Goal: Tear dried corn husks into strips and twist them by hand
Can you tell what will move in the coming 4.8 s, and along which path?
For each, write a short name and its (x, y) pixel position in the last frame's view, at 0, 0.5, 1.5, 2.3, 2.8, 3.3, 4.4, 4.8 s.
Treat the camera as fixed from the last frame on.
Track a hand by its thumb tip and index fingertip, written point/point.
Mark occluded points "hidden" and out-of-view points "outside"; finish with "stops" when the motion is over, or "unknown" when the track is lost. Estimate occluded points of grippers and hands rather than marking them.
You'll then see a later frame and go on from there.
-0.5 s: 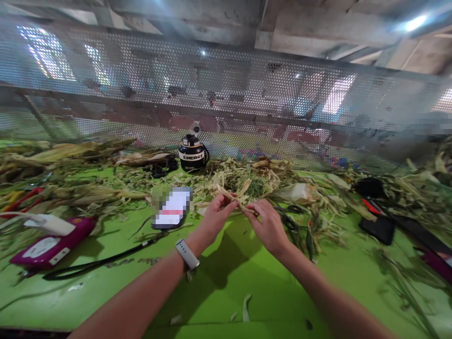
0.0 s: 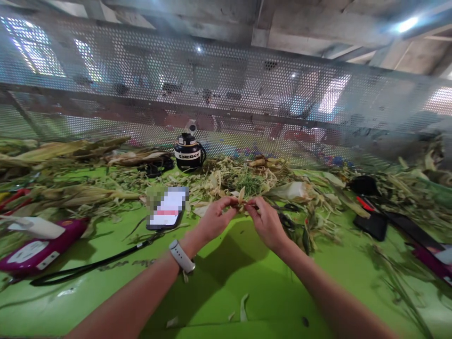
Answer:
twisted dried corn husk strips: (241, 202) (241, 201) (244, 205) (241, 201) (241, 209) (244, 210) stops
left hand: (238, 210)/(244, 206) (241, 205)/(238, 198) (243, 211)/(245, 207) (240, 207)/(234, 203) (245, 212)/(238, 208) (245, 213)/(238, 210) (243, 213)/(240, 208) (245, 219)/(246, 214)
right hand: (247, 205)/(244, 208) (245, 202)/(247, 204) (248, 205)/(246, 207) (246, 206)/(246, 202) (243, 209)/(246, 206) (248, 213)/(249, 202) (246, 211)/(251, 197) (245, 207)/(247, 210)

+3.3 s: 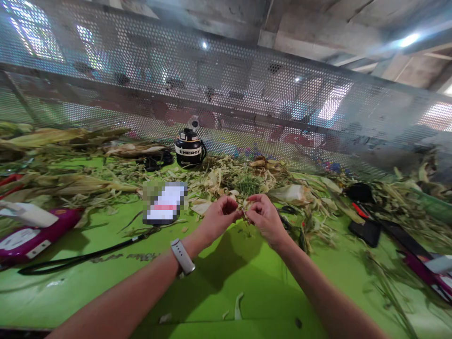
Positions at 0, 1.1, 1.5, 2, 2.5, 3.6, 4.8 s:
twisted dried corn husk strips: (243, 209) (243, 209) (245, 210) (243, 216) (247, 216) (238, 206) (237, 201)
left hand: (244, 212)/(237, 209) (242, 212)/(239, 207) (243, 219)/(245, 213) (245, 210)/(249, 215) (251, 217)/(247, 224) (240, 199)/(239, 213) (244, 203)/(243, 204)
right hand: (247, 213)/(249, 202) (245, 210)/(250, 197) (244, 206)/(246, 210) (244, 205)/(247, 209) (257, 191)/(255, 208) (242, 207)/(248, 220) (237, 210)/(239, 220)

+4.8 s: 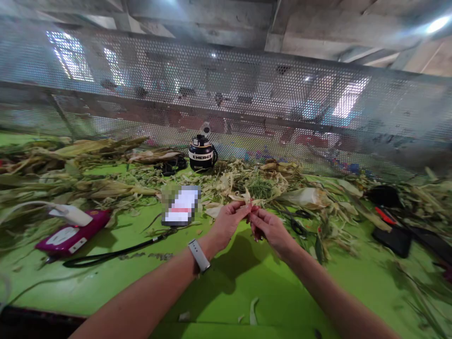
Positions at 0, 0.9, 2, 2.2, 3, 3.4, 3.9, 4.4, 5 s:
twisted dried corn husk strips: (249, 204) (260, 215) (257, 223) (261, 226) (250, 205) (251, 202) (255, 207) (259, 204) (262, 205)
left hand: (256, 207)/(256, 208) (263, 216)/(257, 225) (261, 215)/(259, 224) (265, 222)/(262, 229) (253, 205)/(256, 206) (255, 209)/(255, 201) (257, 212)/(256, 210) (260, 218)/(262, 212) (250, 215)/(252, 212)
right hand: (250, 214)/(252, 223) (263, 202)/(262, 211) (260, 204)/(269, 220) (260, 204)/(267, 217) (246, 217)/(250, 231) (260, 210)/(262, 224) (255, 214)/(254, 209) (261, 206)/(263, 195) (273, 198)/(273, 199)

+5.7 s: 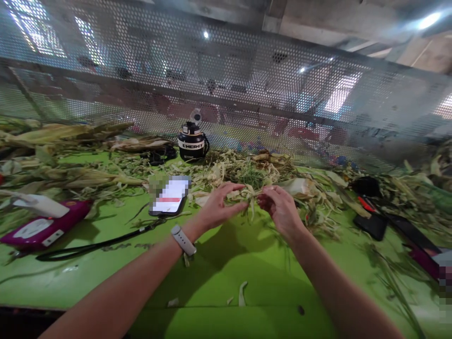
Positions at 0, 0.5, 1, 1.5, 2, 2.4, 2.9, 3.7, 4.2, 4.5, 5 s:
twisted dried corn husk strips: (251, 195) (249, 195) (244, 193) (238, 193) (238, 198) (245, 192) (247, 195) (243, 199) (244, 198) (246, 195) (244, 193)
left hand: (248, 204)/(248, 188) (248, 200)/(250, 194) (244, 195)/(243, 192) (238, 191)/(237, 188) (241, 194)/(240, 194) (247, 198)/(244, 194) (248, 204)/(248, 194) (241, 205)/(247, 196) (243, 205)/(248, 197) (249, 203)/(249, 195) (247, 200)/(242, 194)
right hand: (263, 189)/(265, 191) (253, 196)/(254, 192) (249, 201)/(249, 195) (248, 206)/(245, 200) (240, 215)/(232, 210) (252, 200)/(247, 198) (255, 197)/(253, 199) (251, 200)/(249, 204) (250, 200)/(247, 203) (251, 199)/(249, 202) (248, 199)/(248, 197)

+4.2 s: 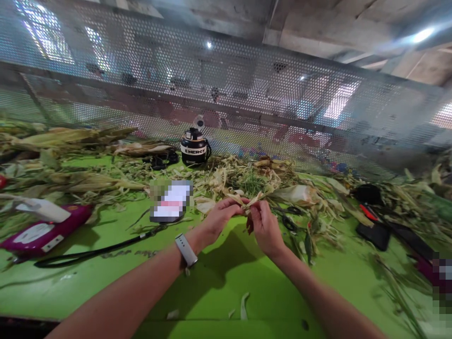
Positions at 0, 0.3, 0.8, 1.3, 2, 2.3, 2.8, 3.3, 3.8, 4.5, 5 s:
left hand: (244, 213)/(249, 204) (251, 211)/(250, 202) (249, 207)/(243, 201) (246, 208)/(241, 202) (244, 213)/(243, 216) (244, 210)/(248, 199) (247, 209)/(248, 204) (244, 204)/(242, 195) (242, 202)/(240, 201) stops
right hand: (252, 208)/(248, 211) (252, 207)/(250, 209) (250, 206)/(249, 204) (248, 209)/(246, 213) (245, 211)/(245, 217) (248, 207)/(249, 210) (248, 205)/(251, 211) (245, 215)/(251, 207) (252, 207)/(251, 204) (245, 216)/(243, 209) (246, 212)/(244, 214)

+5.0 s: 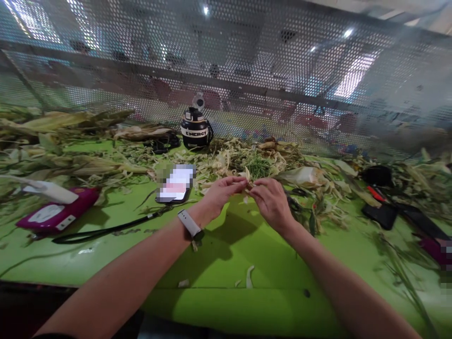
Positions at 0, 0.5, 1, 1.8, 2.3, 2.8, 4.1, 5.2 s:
left hand: (249, 185)/(247, 182) (248, 184)/(245, 179) (252, 190)/(250, 183) (251, 187)/(250, 182) (250, 188)/(250, 183) (252, 192)/(253, 183) (251, 188)/(252, 182) (256, 194)/(253, 188)
right hand: (251, 193)/(249, 195) (253, 193)/(253, 190) (255, 189)/(254, 190) (250, 189)/(255, 186) (251, 189)/(253, 194) (254, 188)/(254, 193) (253, 187)/(256, 193) (255, 185)/(256, 189)

